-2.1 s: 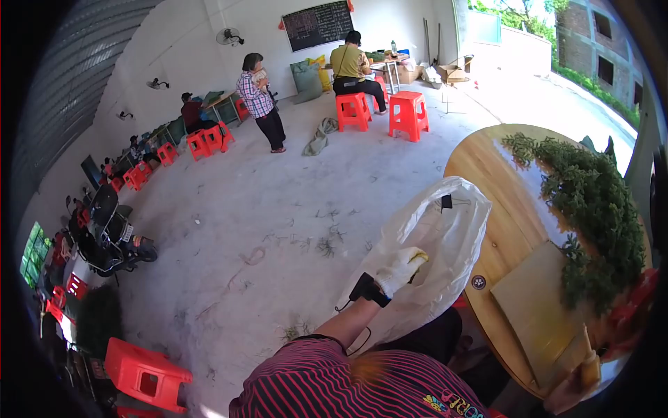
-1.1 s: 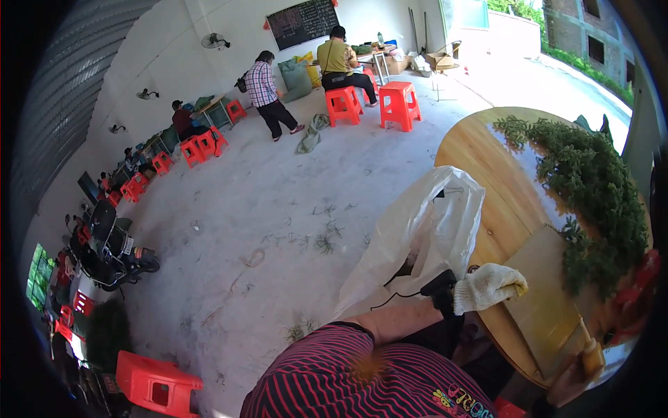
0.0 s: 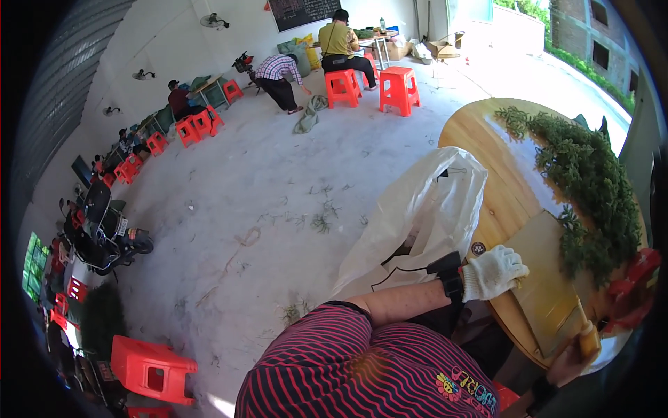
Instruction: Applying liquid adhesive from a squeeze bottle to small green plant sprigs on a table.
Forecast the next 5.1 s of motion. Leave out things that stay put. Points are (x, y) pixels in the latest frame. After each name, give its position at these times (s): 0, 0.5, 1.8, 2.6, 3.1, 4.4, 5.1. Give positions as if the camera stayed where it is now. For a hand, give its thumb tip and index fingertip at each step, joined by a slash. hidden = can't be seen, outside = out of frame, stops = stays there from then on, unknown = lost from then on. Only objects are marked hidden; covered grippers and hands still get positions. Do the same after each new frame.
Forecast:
yellow squeeze bottle: (589, 339) (593, 333) (593, 331) (574, 339) (571, 343) hidden (572, 350)
yellow-stained cardboard sheet: (543, 280) (548, 279) (549, 278) (541, 281) (536, 282) (554, 219) (507, 60)
left hand: (516, 287)/(525, 275) (520, 281)/(525, 270) (521, 278)/(523, 269) (504, 270)/(514, 258) (537, 204)/(541, 193) (546, 167)/(543, 166) (482, 53)/(471, 43)
right hand: (597, 349)/(596, 330) (601, 346)/(599, 329) (602, 343)/(601, 327) (583, 351)/(585, 333) (581, 354)/(583, 337) unknown

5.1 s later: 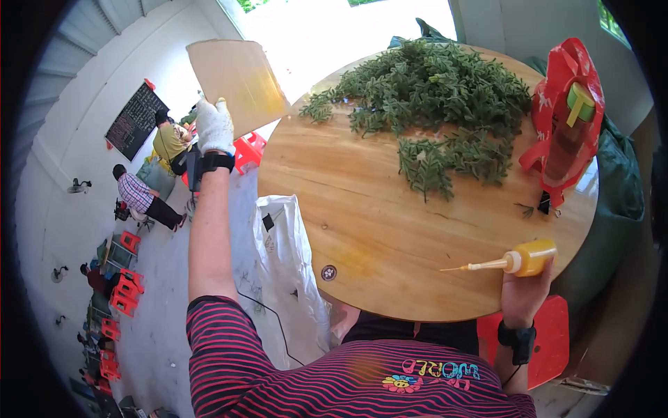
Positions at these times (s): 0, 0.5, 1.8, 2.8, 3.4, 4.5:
yellow squeeze bottle: (529, 258) (542, 268) (521, 247) (527, 239) (555, 273) (528, 252)
yellow-stained cardboard sheet: (240, 86) (254, 108) (365, 90) (338, 269) (407, 268) (425, 252)
pile of green sprigs: (438, 94) (438, 94) (448, 120) (447, 137) stops
left hand: (224, 98)/(213, 98) (260, 127)/(249, 131) (358, 134)/(350, 119) (252, 281)/(261, 254) (335, 268)/(336, 240) (415, 178)/(414, 168)
right hand: (554, 260)/(542, 242) (563, 262)/(548, 243) (546, 250)/(534, 234) (552, 245)/(539, 226) (574, 284)/(564, 261) (554, 256)/(541, 239)

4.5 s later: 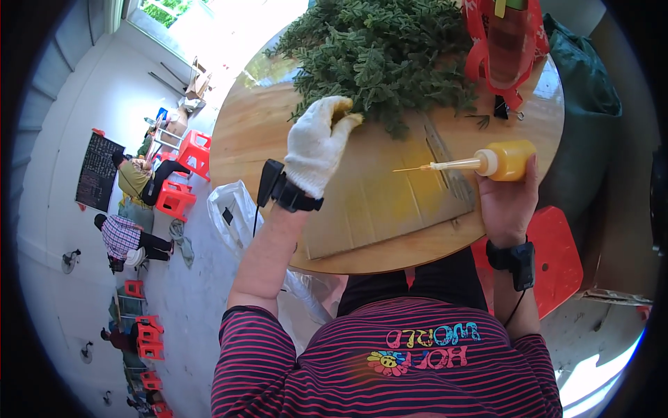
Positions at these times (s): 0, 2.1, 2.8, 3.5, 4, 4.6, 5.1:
yellow squeeze bottle: (504, 161) (510, 156) (511, 156) (511, 156) (531, 170) (512, 169) (505, 169)
small green sprig: hidden (367, 165) (405, 183) (391, 177) (395, 181) stops
left hand: (352, 117)/(348, 108) (362, 175)/(360, 151) (377, 191)/(384, 165) (381, 184)/(379, 165) (391, 194)/(387, 171) stops
right hand: (536, 159)/(515, 144) (540, 155)/(520, 139) (541, 155)/(520, 139) (541, 157)/(520, 140) (559, 172)/(545, 149) (538, 168)/(533, 144) (528, 165)/(527, 142)

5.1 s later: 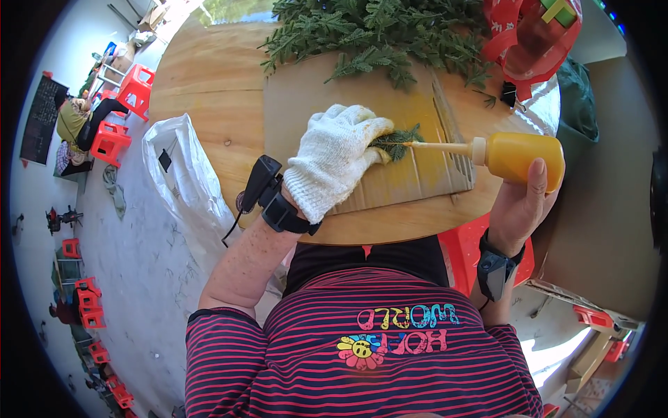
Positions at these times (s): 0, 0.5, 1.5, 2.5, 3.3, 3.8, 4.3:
yellow squeeze bottle: (519, 158) (522, 161) (522, 162) (538, 168) (549, 177) (536, 173) (527, 168)
small green sprig: (397, 142) (398, 143) (398, 144) (397, 141) (414, 136) (413, 150) (414, 152)
left hand: (382, 157)/(387, 127) (383, 156)/(388, 129) (382, 156)/(387, 130) (372, 147)/(385, 125) (410, 147)/(402, 120) (403, 165)/(410, 134) (403, 167)/(411, 136)
right hand: (546, 163)/(545, 141) (548, 165)/(549, 142) (549, 165)/(547, 141) (562, 174)/(562, 153) (573, 188)/(566, 168) (561, 181)/(556, 161) (551, 171)/(549, 153)

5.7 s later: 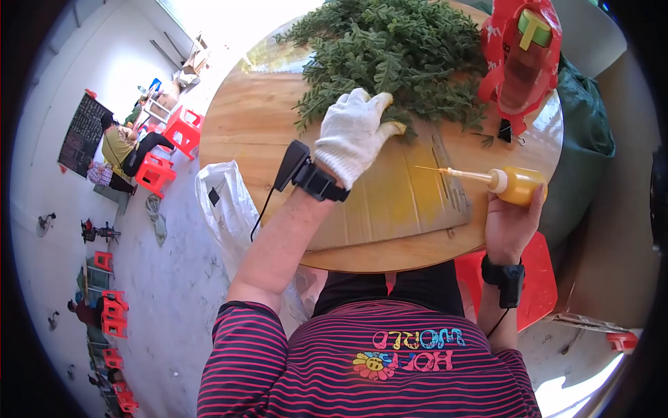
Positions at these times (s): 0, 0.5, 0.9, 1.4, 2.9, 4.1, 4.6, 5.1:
yellow squeeze bottle: (518, 186) (513, 187) (520, 184) (521, 186) (521, 184) (465, 187) (466, 193) (532, 190)
small green sprig: hidden hidden (392, 164) (381, 166) (400, 187) (408, 195) (411, 184) (412, 191)
left hand: (393, 125)/(386, 112) (333, 97)/(336, 89) (349, 168)/(364, 161) (334, 182)/(357, 165) (380, 178)/(379, 158) (399, 203)/(406, 174) (397, 205)/(395, 180) (397, 205)/(396, 180)
right hand: (543, 190)/(530, 173) (540, 191)/(526, 173) (546, 191)/(532, 171) (548, 191)/(534, 171) (548, 189)/(532, 170) (502, 184)/(478, 168) (503, 189)/(479, 173) (556, 194)/(547, 175)

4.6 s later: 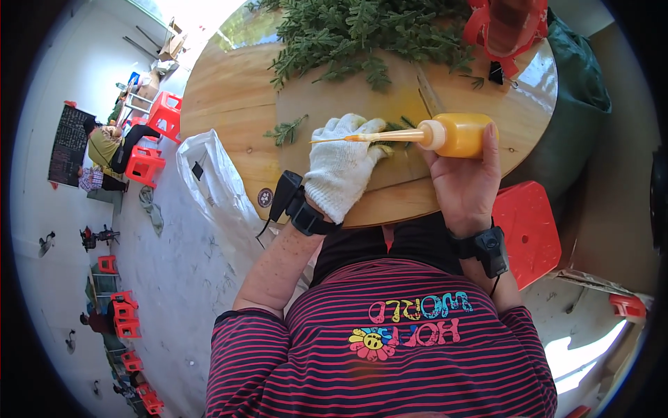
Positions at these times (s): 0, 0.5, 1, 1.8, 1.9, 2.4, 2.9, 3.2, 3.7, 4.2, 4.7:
yellow squeeze bottle: (458, 136) (530, 133) (512, 128) (517, 132) (518, 133) (527, 141) (538, 153) (540, 156) (537, 146) (509, 131) (506, 132)
small green sprig: (398, 130) (399, 136) (403, 141) (404, 143) (404, 143) (404, 143) (406, 143) (401, 143) (310, 122) hidden hidden
left hand: (384, 154)/(380, 127) (384, 153)/(381, 126) (386, 156)/(387, 126) (388, 157)/(388, 132) (388, 156)/(388, 132) (385, 157)/(387, 131) (382, 156)/(384, 131) (382, 155)/(384, 132) (298, 140)/(292, 126) (321, 91)/(316, 79) (305, 87)/(312, 76)
right hand: (499, 129)/(471, 114) (557, 137)/(545, 118) (537, 124)/(528, 108) (539, 127)/(535, 112) (540, 128)/(537, 113) (550, 138)/(544, 125) (556, 151)/(555, 140) (562, 159)/(559, 146) (560, 147)/(550, 132) (533, 131)/(522, 116) (532, 134)/(521, 119)

